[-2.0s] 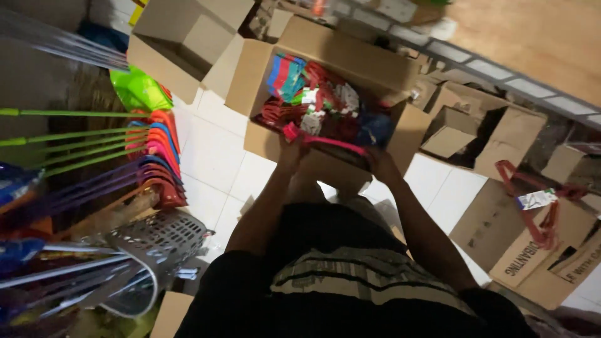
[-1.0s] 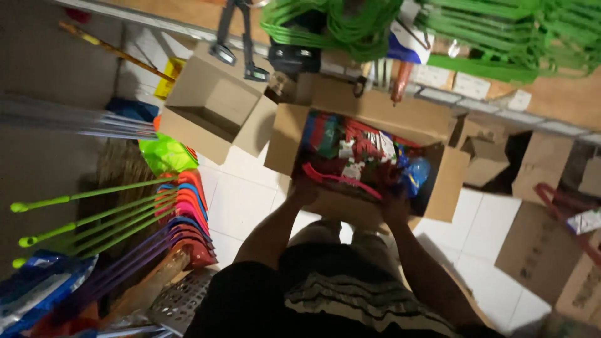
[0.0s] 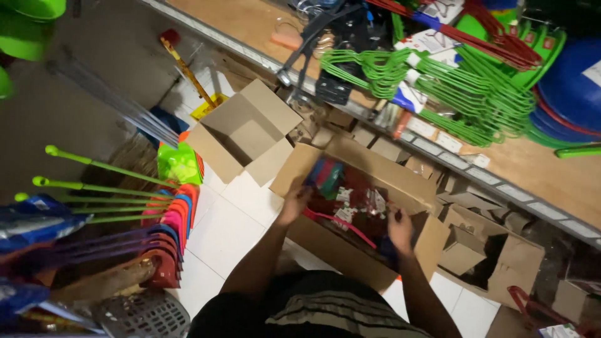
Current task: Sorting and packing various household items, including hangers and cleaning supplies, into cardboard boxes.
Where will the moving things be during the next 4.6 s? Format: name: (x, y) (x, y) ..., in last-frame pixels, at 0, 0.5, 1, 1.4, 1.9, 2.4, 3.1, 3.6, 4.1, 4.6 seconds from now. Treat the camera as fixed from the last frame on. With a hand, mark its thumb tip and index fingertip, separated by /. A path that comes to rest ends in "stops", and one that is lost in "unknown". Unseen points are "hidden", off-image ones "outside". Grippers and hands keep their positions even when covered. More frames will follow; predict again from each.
green wire hanger bundle: (427, 83) (427, 83) (460, 51) (467, 37) (480, 37) (483, 37) (495, 32) (499, 30) (467, 59) (468, 61)
black clip hanger bundle with blue tie: (315, 45) (315, 45) (316, 0) (328, 4) (350, 5) (367, 27) (350, 15) outside outside outside
left hand: (310, 192)/(312, 190) (284, 129)/(293, 129) (312, 64)/(324, 69) (335, 90)/(337, 85) (379, 55)/(384, 69) (408, 58)/(406, 70) (377, 62)/(384, 64) (361, 52)/(368, 57) (360, 49)/(366, 51) (384, 60)/(386, 62)
right hand: (391, 210)/(392, 205) (341, 168)/(346, 159) (409, 88)/(444, 59) (425, 70)/(459, 56) (442, 63)/(478, 54) (448, 68)/(483, 55) (471, 47)/(520, 43) (473, 44)/(520, 43) (446, 73)/(485, 71) (462, 76)/(505, 88)

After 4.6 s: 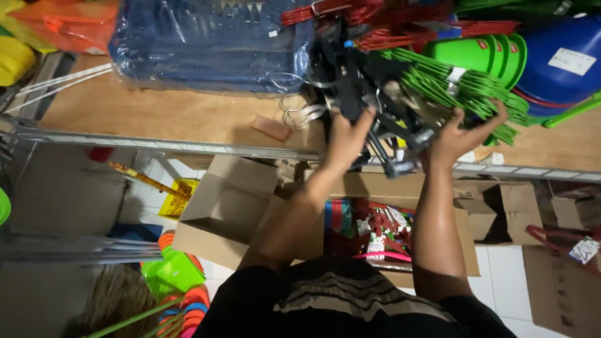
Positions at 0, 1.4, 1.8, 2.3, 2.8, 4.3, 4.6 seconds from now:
green wire hanger bundle: (455, 89) (449, 108) (448, 117) stops
black clip hanger bundle with blue tie: (352, 94) (269, 104) (326, 117) (361, 134) (367, 160) (436, 235) (478, 245)
left hand: (369, 110)/(368, 107) (274, 129)/(276, 116) (319, 145)/(322, 140) (328, 147)/(335, 138) (338, 167)/(335, 159) (361, 258)/(363, 250) (398, 257)/(391, 248)
right hand: (456, 103)/(494, 99) (417, 141)/(448, 122) (439, 153)/(441, 138) (364, 150)/(367, 134) (369, 171)/(376, 141) (445, 227)/(454, 210) (506, 243)/(478, 238)

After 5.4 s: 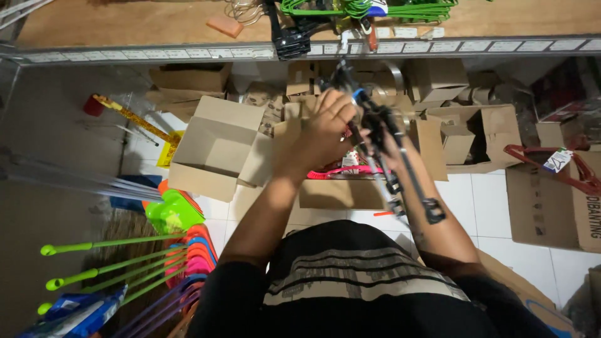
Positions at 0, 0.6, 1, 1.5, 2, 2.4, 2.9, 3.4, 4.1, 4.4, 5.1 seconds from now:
black clip hanger bundle with blue tie: (376, 131) (359, 132) (351, 123) (364, 114) (355, 111) (358, 120) (367, 120) (369, 130) (345, 163) (347, 149) (353, 145)
left hand: (361, 130)/(357, 116) (343, 129)/(341, 100) (346, 131)/(349, 114) (341, 139)/(348, 121) (318, 120)/(325, 123) (331, 134)/(335, 126) (354, 143)/(351, 127) (324, 116)/(342, 111) (346, 151)/(330, 143) (344, 148)/(343, 143) (339, 143)/(331, 142)
right hand: (386, 107)/(368, 132) (369, 116)/(361, 116) (366, 116)/(365, 107) (371, 113)/(384, 95) (381, 114)/(398, 97) (373, 123)/(390, 95) (365, 117)/(368, 105) (389, 113)/(382, 122) (343, 186)/(351, 162) (352, 163)/(353, 151) (365, 155)/(365, 133)

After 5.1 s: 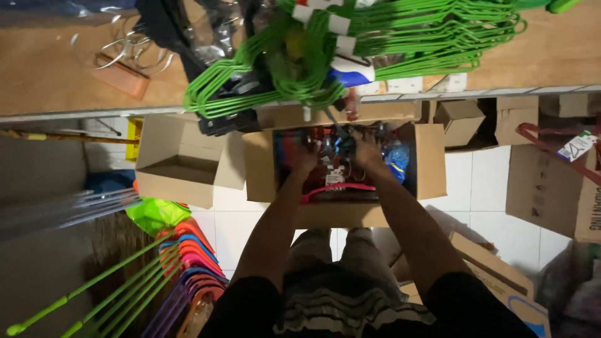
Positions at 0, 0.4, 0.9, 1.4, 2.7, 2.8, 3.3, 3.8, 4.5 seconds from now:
black clip hanger bundle with blue tie: (338, 143) (352, 137) (354, 137) (351, 142) (343, 141) (343, 140) (340, 140) (343, 133) (342, 138)
left hand: (321, 142)/(312, 138) (319, 117)/(311, 112) (337, 104)/(327, 102) (314, 132)/(300, 132) (322, 149)/(310, 130) (323, 152)/(310, 131) (318, 149)/(308, 130) (322, 132)/(304, 113) (321, 141)/(302, 140)
right hand: (352, 154)/(352, 128) (366, 164)/(370, 155) (359, 181)/(369, 161) (366, 170)/(373, 154) (361, 147)/(372, 128) (357, 144)/(362, 118) (365, 146)/(361, 134) (361, 137)/(363, 126) (340, 159)/(347, 141)

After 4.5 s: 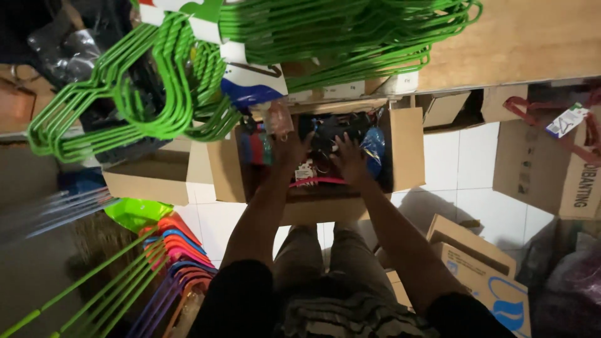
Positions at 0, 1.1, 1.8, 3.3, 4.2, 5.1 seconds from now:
large cardboard box of hangers: (316, 158) (301, 146) (305, 148) (310, 154) (310, 154) (307, 167)
black clip hanger bundle with blue tie: (333, 131) (254, 193) stops
left hand: (311, 136)/(291, 134) (254, 198)/(259, 193) (252, 194)/(239, 194) (231, 163)/(225, 164) (278, 184)/(278, 170) (283, 175)/(274, 165)
right hand: (331, 155)/(338, 135) (345, 172)/(349, 164) (352, 168)/(357, 166) (389, 183)/(403, 158) (373, 180)/(386, 156) (338, 182)/(350, 165)

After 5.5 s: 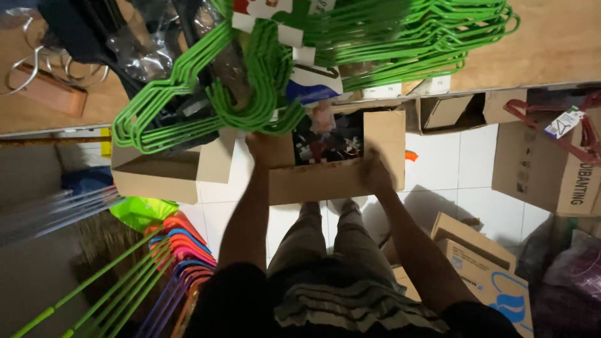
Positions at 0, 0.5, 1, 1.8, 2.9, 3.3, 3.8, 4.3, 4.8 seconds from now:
large cardboard box of hangers: (331, 150) (326, 152) (331, 157) (328, 146) (327, 144) (329, 144) (329, 145) (326, 146) (322, 135)
left hand: (311, 148)/(288, 130) (300, 146)/(265, 125) (249, 128)/(242, 121) (250, 128)/(238, 109) (302, 180)/(296, 169) (304, 183)/(301, 172) (299, 174)/(300, 170) (272, 187)/(264, 175) (255, 156)/(249, 155)
right hand: (363, 161)/(373, 151) (339, 134)/(343, 131) (322, 133)/(320, 126) (355, 107)/(350, 83) (377, 159)/(368, 145) (354, 198)/(345, 173) (346, 200)/(341, 181) (371, 164)/(389, 153) (359, 146)/(364, 127)

